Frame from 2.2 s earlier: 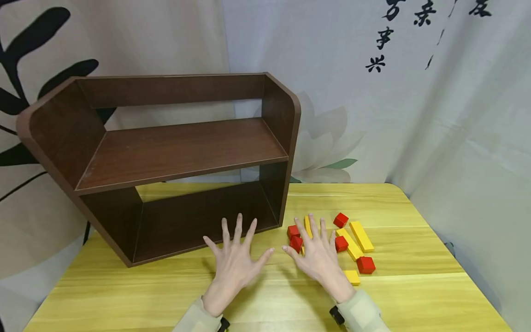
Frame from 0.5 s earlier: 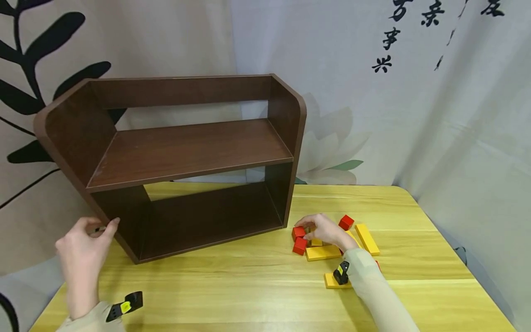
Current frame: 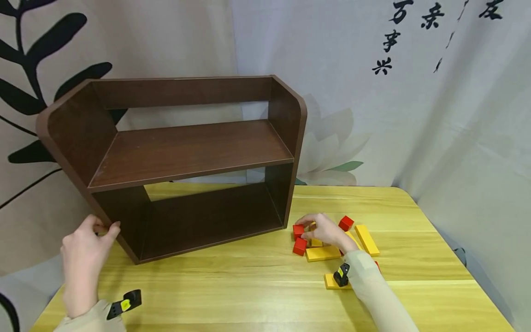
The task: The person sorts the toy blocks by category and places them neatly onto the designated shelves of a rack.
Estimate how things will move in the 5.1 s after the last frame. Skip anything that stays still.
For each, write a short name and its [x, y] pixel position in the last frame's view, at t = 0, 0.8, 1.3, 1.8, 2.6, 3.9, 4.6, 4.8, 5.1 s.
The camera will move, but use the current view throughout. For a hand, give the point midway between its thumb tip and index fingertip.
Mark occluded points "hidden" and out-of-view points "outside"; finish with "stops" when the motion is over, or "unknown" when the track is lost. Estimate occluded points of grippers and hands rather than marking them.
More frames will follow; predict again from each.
red cube block: [299, 231] [281, 203] [245, 176] [205, 158] [180, 156] [149, 157] stops
right hand: [294, 231] [276, 205] [242, 178] [198, 158] [175, 158] [154, 173] [236, 202] [262, 211] [283, 224]

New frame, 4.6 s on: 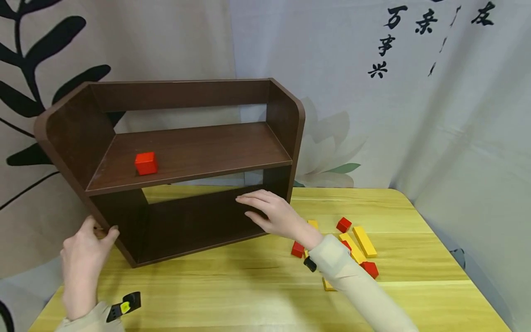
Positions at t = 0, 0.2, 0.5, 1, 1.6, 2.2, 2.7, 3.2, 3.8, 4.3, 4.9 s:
red cube block: [298, 250] [298, 250] [298, 250] [299, 248] [298, 247] [289, 234] [279, 216] [270, 192] [236, 167] [219, 159] [211, 159]
right hand: [237, 208] [263, 216] [284, 229] [291, 246] [292, 247] [283, 234] [274, 215] [268, 193] [233, 168] [215, 158] [208, 162]

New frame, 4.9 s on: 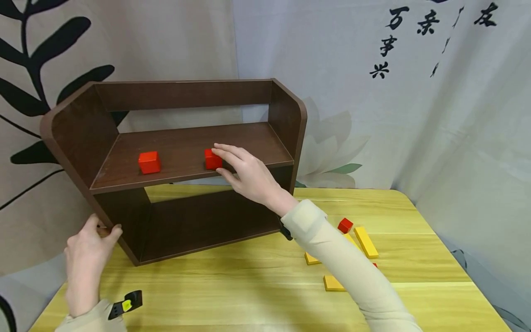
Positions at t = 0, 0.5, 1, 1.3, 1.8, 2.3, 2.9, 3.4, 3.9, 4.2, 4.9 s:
red cube block: [213, 159] [199, 159] [182, 157] [178, 158] stops
red cube block: [345, 225] [345, 225] [345, 225] [345, 225] [345, 225] [345, 225] [345, 225] [345, 225] [342, 225] [342, 226] [338, 216]
right hand: [210, 161] [196, 167] [180, 168] [176, 167] [178, 169] [207, 182] [282, 199] [318, 211] [335, 221] [337, 224] [333, 215]

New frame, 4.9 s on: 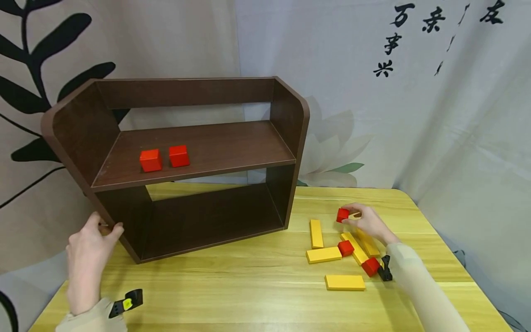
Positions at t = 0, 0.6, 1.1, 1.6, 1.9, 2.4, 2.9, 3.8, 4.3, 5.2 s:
red cube block: [343, 215] [332, 203] [322, 192] [314, 183] [307, 177] [286, 167] [263, 159] [239, 156] [232, 153] [207, 151]
right hand: [336, 214] [327, 203] [317, 193] [310, 185] [302, 179] [282, 169] [259, 159] [235, 157] [228, 158] [204, 156]

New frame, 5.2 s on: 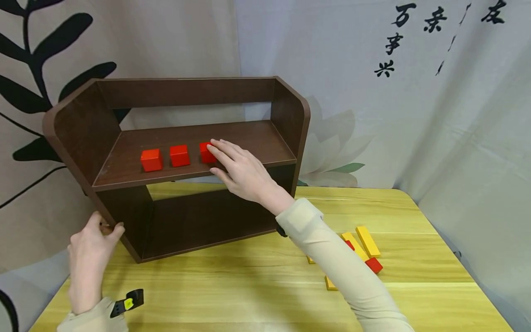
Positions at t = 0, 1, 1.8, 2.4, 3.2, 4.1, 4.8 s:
red cube block: [349, 244] [349, 244] [349, 244] [349, 244] [348, 248] [347, 240] [336, 222]
right hand: [205, 158] [230, 162] [300, 207] [335, 239] [341, 248] [339, 240] [330, 222]

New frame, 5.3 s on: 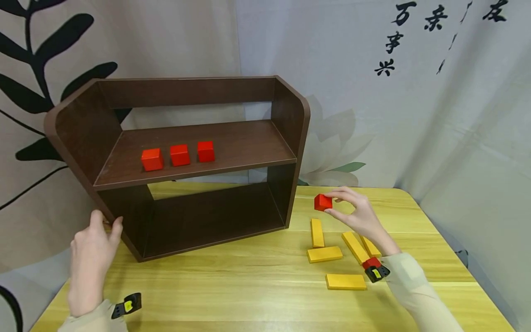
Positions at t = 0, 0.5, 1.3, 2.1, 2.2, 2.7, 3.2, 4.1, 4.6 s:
red cube block: [324, 202] [298, 183] [261, 157] [249, 155] [249, 154] [236, 150] [232, 152] stops
right hand: [321, 204] [296, 186] [257, 159] [247, 158] [247, 158] [233, 157] [230, 159] [251, 177] [295, 211]

